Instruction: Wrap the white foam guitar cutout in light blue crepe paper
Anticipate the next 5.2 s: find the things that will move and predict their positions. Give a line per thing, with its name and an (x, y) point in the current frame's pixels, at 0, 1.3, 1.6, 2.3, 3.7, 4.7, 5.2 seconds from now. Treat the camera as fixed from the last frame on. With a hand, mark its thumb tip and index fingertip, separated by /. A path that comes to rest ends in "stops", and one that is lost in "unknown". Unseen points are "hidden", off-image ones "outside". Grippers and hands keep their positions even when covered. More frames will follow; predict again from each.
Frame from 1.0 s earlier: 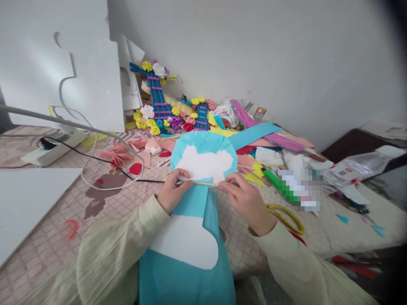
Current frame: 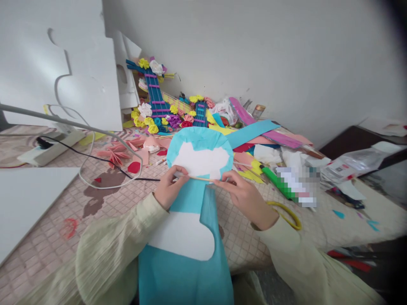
white foam guitar cutout with light blue crepe paper: (188, 196) (186, 193) (186, 193) (188, 194) (185, 191) (176, 182) (179, 185)
thin wooden stick: (203, 179) (246, 159) (253, 166) hidden hidden hidden hidden
white hot glue gun: hidden (229, 173) (229, 173) hidden (234, 167) (254, 171) (244, 171)
left hand: (189, 176)/(187, 176) (190, 178)/(185, 169) (190, 177)/(184, 168) (191, 180)/(187, 170) (188, 171)/(181, 164) (179, 168)/(173, 159) (181, 172)/(177, 160)
right hand: (228, 186)/(212, 183) (263, 167)/(255, 164) (264, 176)/(259, 177) (207, 177)/(208, 177) (228, 161)/(228, 163) (246, 177)/(239, 185) (235, 180)/(232, 184)

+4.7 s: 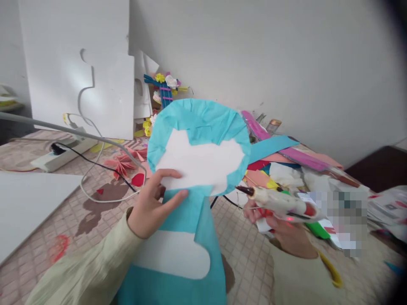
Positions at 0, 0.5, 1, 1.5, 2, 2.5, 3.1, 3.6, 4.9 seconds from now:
white foam guitar cutout with light blue crepe paper: (181, 208) (184, 210) (184, 211) (186, 212) (185, 211) (186, 211) (160, 191) (166, 198) (198, 223)
white hot glue gun: (279, 204) (263, 200) (265, 199) (260, 198) (256, 198) (259, 197) (241, 183) (232, 182) hidden
scissors with red and yellow handles: (328, 267) (328, 267) (328, 267) (328, 267) (328, 267) (328, 267) (328, 267) (328, 267) (312, 253)
left hand: (185, 190)/(179, 179) (187, 194)/(183, 179) (189, 197)/(185, 180) (190, 197)/(187, 182) (189, 197)/(187, 182) (189, 197)/(188, 181) (163, 171)/(159, 159) (166, 181)/(167, 163) (197, 209)/(195, 176)
right hand: (270, 215)/(258, 219) (252, 212)/(248, 215) (254, 210)/(248, 213) (252, 211)/(246, 212) (246, 208)/(246, 212) (249, 208)/(252, 217) (236, 184)/(234, 188) (235, 183)/(235, 180) (304, 275)/(301, 233)

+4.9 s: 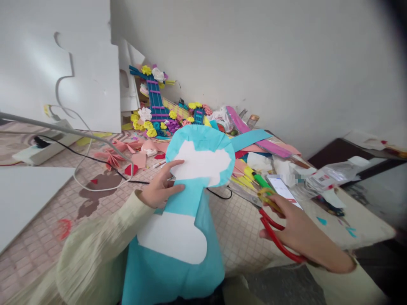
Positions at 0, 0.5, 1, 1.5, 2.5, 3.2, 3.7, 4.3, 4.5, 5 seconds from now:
white foam guitar cutout with light blue crepe paper: (186, 197) (184, 198) (184, 201) (184, 201) (184, 203) (183, 203) (184, 204) (184, 202) (181, 197) (157, 200)
scissors with red and yellow handles: (267, 212) (240, 199) (234, 198) (235, 196) (235, 195) (235, 195) (234, 195) (233, 191) (245, 193) (243, 206)
left hand: (185, 186)/(184, 163) (185, 185)/(181, 162) (185, 187)/(182, 162) (185, 187)/(182, 162) (185, 189)/(184, 164) (187, 189)/(184, 164) (187, 189)/(184, 164) (186, 189)/(184, 166) (182, 183)/(179, 161) (154, 189)/(148, 172)
right hand: (261, 226)/(262, 200) (240, 215)/(247, 192) (232, 215)/(239, 195) (234, 214)/(242, 196) (236, 209)/(243, 200) (236, 211)/(244, 198) (235, 209)/(243, 197) (234, 207)/(243, 199) (243, 209)/(253, 204) (245, 221)/(244, 221)

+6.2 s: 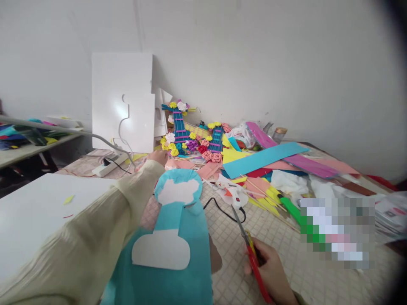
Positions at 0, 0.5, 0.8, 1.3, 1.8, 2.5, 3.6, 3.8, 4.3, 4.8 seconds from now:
scissors with red and yellow handles: (248, 242) (250, 232) (250, 234) (250, 235) (249, 235) (247, 244) stops
left hand: (169, 158)/(167, 155) (161, 158)/(159, 155) (157, 159)/(155, 156) (160, 159)/(159, 155) (164, 161)/(164, 160) (167, 190)/(166, 191) (170, 202)/(171, 201) (169, 198)/(172, 196) (169, 205)/(168, 205) (169, 203)/(170, 202)
right hand: (247, 261)/(245, 258) (246, 253)/(248, 255) (246, 251)/(248, 254) (247, 256)/(247, 254) (248, 254)/(247, 253) (244, 259)/(243, 253) stops

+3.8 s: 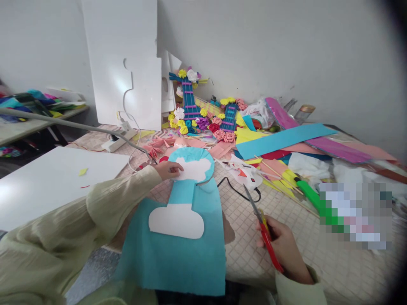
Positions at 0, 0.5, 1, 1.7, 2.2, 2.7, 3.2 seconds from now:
left hand: (180, 175)/(183, 173) (180, 181)/(179, 182) (181, 180)/(181, 179) (181, 177)/(182, 175) (179, 178)/(181, 180) (178, 176)/(180, 176) (178, 179)/(181, 180)

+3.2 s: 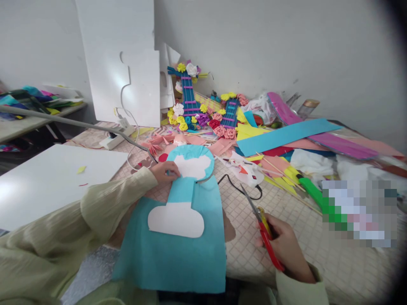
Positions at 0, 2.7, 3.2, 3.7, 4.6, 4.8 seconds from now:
white foam guitar cutout with light blue crepe paper: (181, 191) (183, 192) (199, 185) (219, 179) (214, 191) (213, 191)
scissors with red and yellow handles: (261, 222) (301, 225) (304, 222) stops
left hand: (177, 177)/(180, 178) (179, 188)/(173, 184) unknown
right hand: (256, 234)/(259, 231) (300, 226)/(306, 228) (235, 215)/(227, 198) (236, 172)/(232, 171) (228, 177)/(228, 181) (226, 177)/(228, 182)

